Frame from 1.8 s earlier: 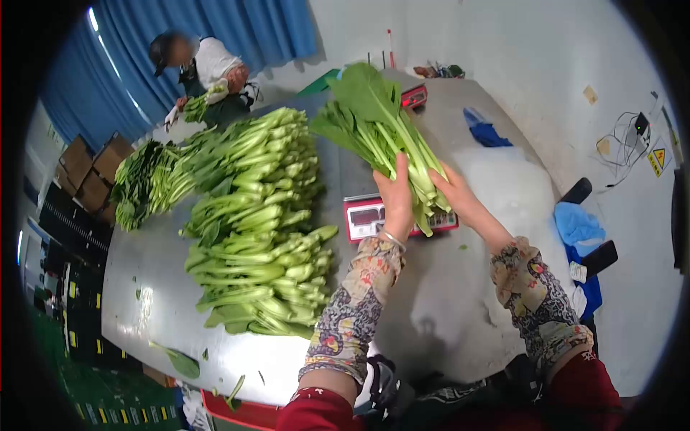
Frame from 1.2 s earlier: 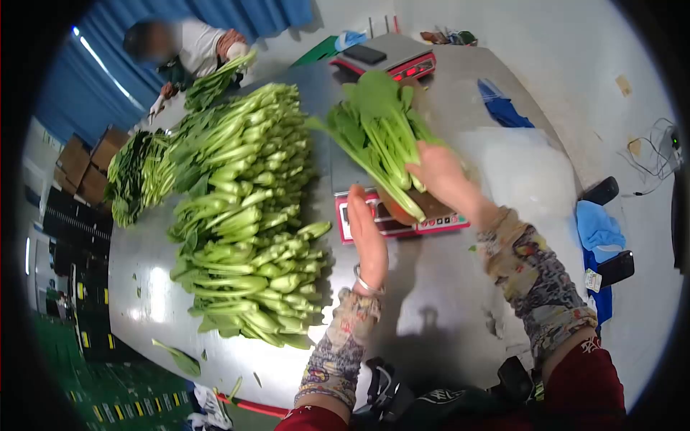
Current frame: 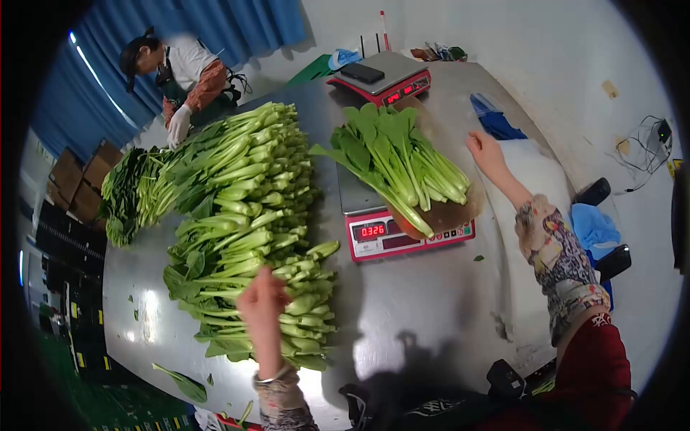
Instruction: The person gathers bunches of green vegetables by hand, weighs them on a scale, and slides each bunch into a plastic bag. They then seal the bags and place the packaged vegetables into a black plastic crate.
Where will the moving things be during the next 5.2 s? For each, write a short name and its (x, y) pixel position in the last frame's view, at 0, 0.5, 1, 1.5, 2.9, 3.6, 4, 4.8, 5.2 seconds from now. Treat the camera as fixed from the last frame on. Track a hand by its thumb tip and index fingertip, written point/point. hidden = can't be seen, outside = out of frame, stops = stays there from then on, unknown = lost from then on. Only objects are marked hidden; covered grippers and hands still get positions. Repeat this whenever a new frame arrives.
bunch of green vegetables: (394, 162) (392, 155) (441, 187) (588, 290) (563, 312) (506, 332) (519, 430) (429, 394) (472, 332)
flexible brown plastic sheet: (433, 194) (413, 153) (435, 199) (577, 309) (557, 347) (510, 346) (560, 380) (525, 345) (462, 248)
clear plastic bag: hidden hidden hidden hidden (570, 295) (514, 346) outside (467, 356) (491, 316)
left hand: (266, 269)/(284, 286) (380, 163)/(377, 156) (417, 192)/(420, 172) (539, 305)/(540, 293) (569, 302)/(572, 298) (521, 379)/(523, 372) outside/(547, 430) (449, 399)/(412, 323) (456, 344)/(483, 286)
right hand: (466, 140)/(469, 135) (443, 171)/(425, 144) (445, 210)/(404, 158) (580, 298)/(589, 273) (562, 319)/(580, 297) (492, 331)/(501, 294) outside/(587, 421) unknown

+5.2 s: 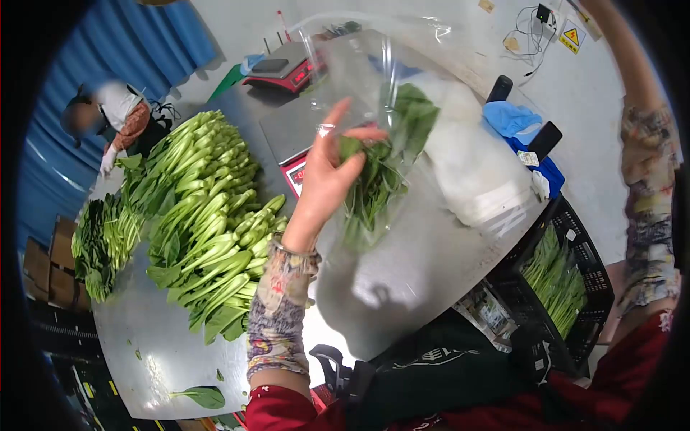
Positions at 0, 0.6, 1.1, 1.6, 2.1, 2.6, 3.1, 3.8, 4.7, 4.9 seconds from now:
bunch of green vegetables: (383, 167) (402, 254) (421, 265) (410, 270) (410, 271) (403, 274) (399, 269) (541, 252) hidden hidden
flexible brown plastic sheet: (346, 116) (326, 128) stops
clear plastic bag: (377, 135) (411, 267) (439, 283) (424, 290) (421, 291) (407, 279) (401, 270) (546, 262) hidden hidden
left hand: (366, 168)/(358, 116) (413, 330)/(409, 329) (447, 342)/(453, 346) (418, 365)/(423, 369) (409, 367)/(414, 356) (376, 344)/(369, 325) (374, 348)/(380, 328) (486, 248)/(485, 224) (262, 301)/(263, 309) (251, 293)/(264, 294)

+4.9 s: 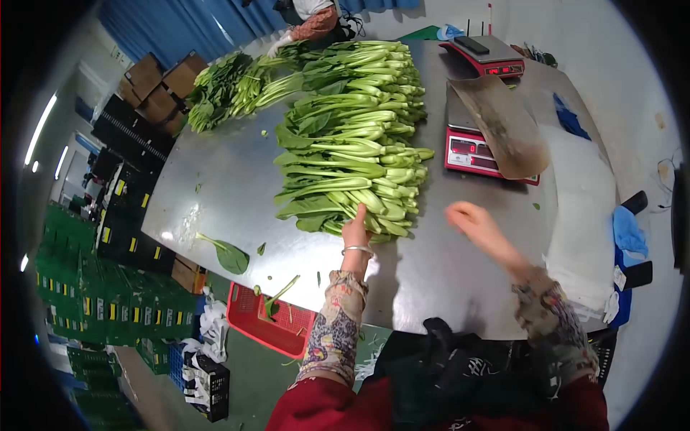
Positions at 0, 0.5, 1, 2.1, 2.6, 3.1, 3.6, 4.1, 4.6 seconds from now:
bunch of green vegetables: hidden (338, 198) (323, 183) (300, 136) (497, 84) (489, 112) stops
large green vegetable stalk: hidden hidden hidden hidden hidden (509, 65) (344, 147) (375, 116) (328, 259)
small green vegetable stalk: hidden hidden hidden hidden hidden hidden hidden (312, 163) (418, 108)
left hand: (358, 202)/(365, 212) (334, 200)/(358, 200) (322, 187)/(351, 190) (321, 171)/(334, 169) (508, 109)/(501, 113) (502, 163)/(489, 148) (397, 163)/(379, 154) (305, 158)/(310, 159) (418, 105)/(419, 106)
right hand: (453, 217)/(449, 216) (370, 191)/(380, 182) (338, 193)/(359, 174) (336, 165)/(348, 142) (515, 106)/(519, 106) (519, 98)/(523, 93) (417, 148)/(420, 123) (421, 133)/(425, 112) (442, 143)/(437, 130)

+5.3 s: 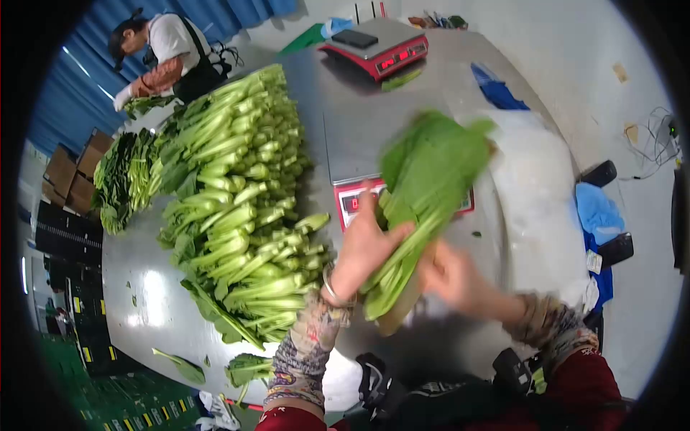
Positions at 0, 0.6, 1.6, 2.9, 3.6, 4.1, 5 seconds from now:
flexible brown plastic sheet: (404, 291) (413, 342) (580, 328) (538, 340) (630, 268) (440, 137) (410, 153)
bunch of green vegetables: (426, 205) (411, 353) (579, 329) (548, 347) (486, 311) (437, 327) (449, 340)
clear plastic bag: hidden hidden (548, 248) (551, 358) (524, 268) (444, 342) (458, 365)
left hand: (410, 226)/(367, 184) (428, 360)/(433, 347) (541, 279)/(540, 278) (537, 328)/(539, 317) (478, 310)/(452, 236) (408, 366)/(440, 357) (426, 420)/(427, 422)
right hand: (421, 262)/(421, 256) (439, 361)/(413, 343) (576, 376)/(593, 350) (565, 348)/(582, 301) unknown

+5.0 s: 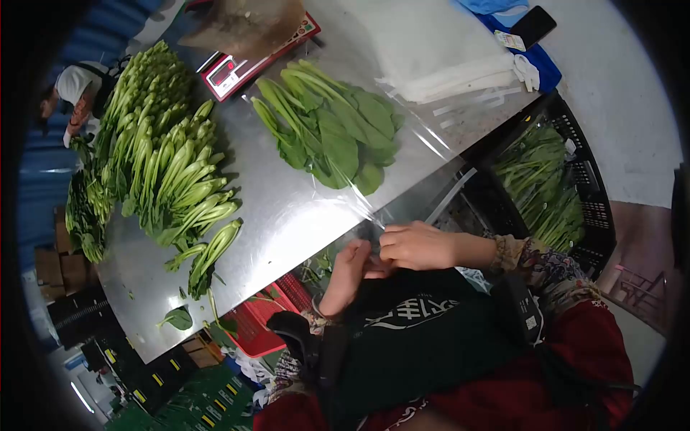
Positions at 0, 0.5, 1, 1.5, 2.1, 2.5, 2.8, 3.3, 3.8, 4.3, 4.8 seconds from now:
bunch of green vegetables: (329, 127) (324, 139) (322, 149) (324, 142) (532, 164) hidden hidden hidden hidden hidden hidden
clear plastic bag: (356, 151) (344, 170) (330, 158) (325, 142) (533, 175) hidden hidden hidden hidden hidden hidden
large green vegetable stalk: (213, 256) (213, 256) (213, 256) (213, 256) (213, 256) (213, 256) (206, 259) (179, 250) (175, 252) (188, 238) (205, 222)
bunch of green vegetables: hidden hidden hidden hidden hidden hidden hidden (197, 212) (186, 232) (126, 229) (208, 17)
left hand: (366, 243)/(374, 250) (307, 262)/(292, 249) (287, 227)/(296, 229) (302, 203)/(289, 175) (442, 153)/(430, 137) (333, 165)/(320, 166) (214, 230)/(221, 249) (199, 234)/(192, 246) (187, 230)/(191, 228) (156, 224)/(151, 217) (211, 8)/(222, 16)
right hand: (395, 269)/(394, 261) (480, 252)/(472, 245) (414, 165)/(416, 172) (397, 151)/(402, 155) (602, 145)/(581, 121) (608, 162)/(598, 142) (428, 112)/(420, 111) (202, 201)/(207, 177) (188, 232)/(199, 207) (167, 227)/(163, 197) (226, 16)/(234, 9)

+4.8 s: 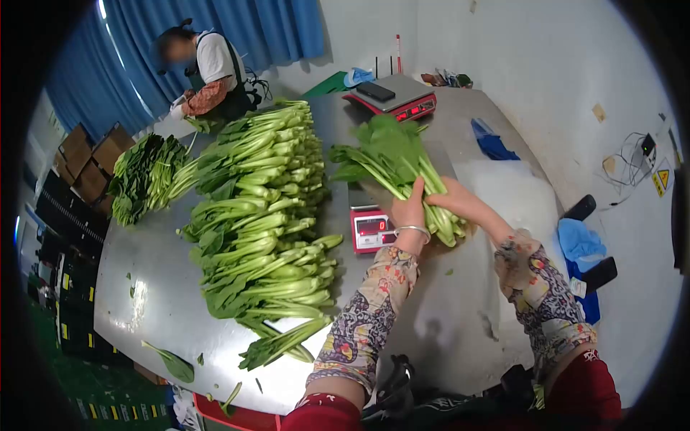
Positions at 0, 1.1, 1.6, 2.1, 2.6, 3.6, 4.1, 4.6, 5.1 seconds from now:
flexible brown plastic sheet: (437, 221) (425, 274) (408, 342) (408, 342) (432, 342) (575, 357) (556, 331) (535, 311) (476, 342)
large green vegetable stalk: (282, 343) (282, 343) (282, 343) (290, 343) (395, 309) hidden hidden hidden hidden
bunch of green vegetables: (404, 175) (409, 222) (399, 324) (403, 330) (423, 335) (589, 342) (569, 325) (550, 315) (486, 347)
clear plastic bag: hidden hidden hidden hidden hidden (539, 273) (553, 294) (547, 322) (486, 351)
left hand: (418, 176)/(413, 182) (381, 241)/(379, 232) (307, 329)/(320, 337) (328, 360)/(319, 347) (389, 341)/(378, 324) (530, 302)/(532, 297) (543, 280)/(541, 279) (557, 396)/(565, 392) (464, 350)/(482, 344)
right hand: (428, 201)/(429, 188) (443, 239)/(438, 244) (416, 332)/(426, 335) (368, 357)/(372, 346) (450, 342)/(428, 331) (577, 374)/(596, 345) (557, 355)/(572, 327) (540, 346)/(559, 321) (490, 374)/(503, 340)

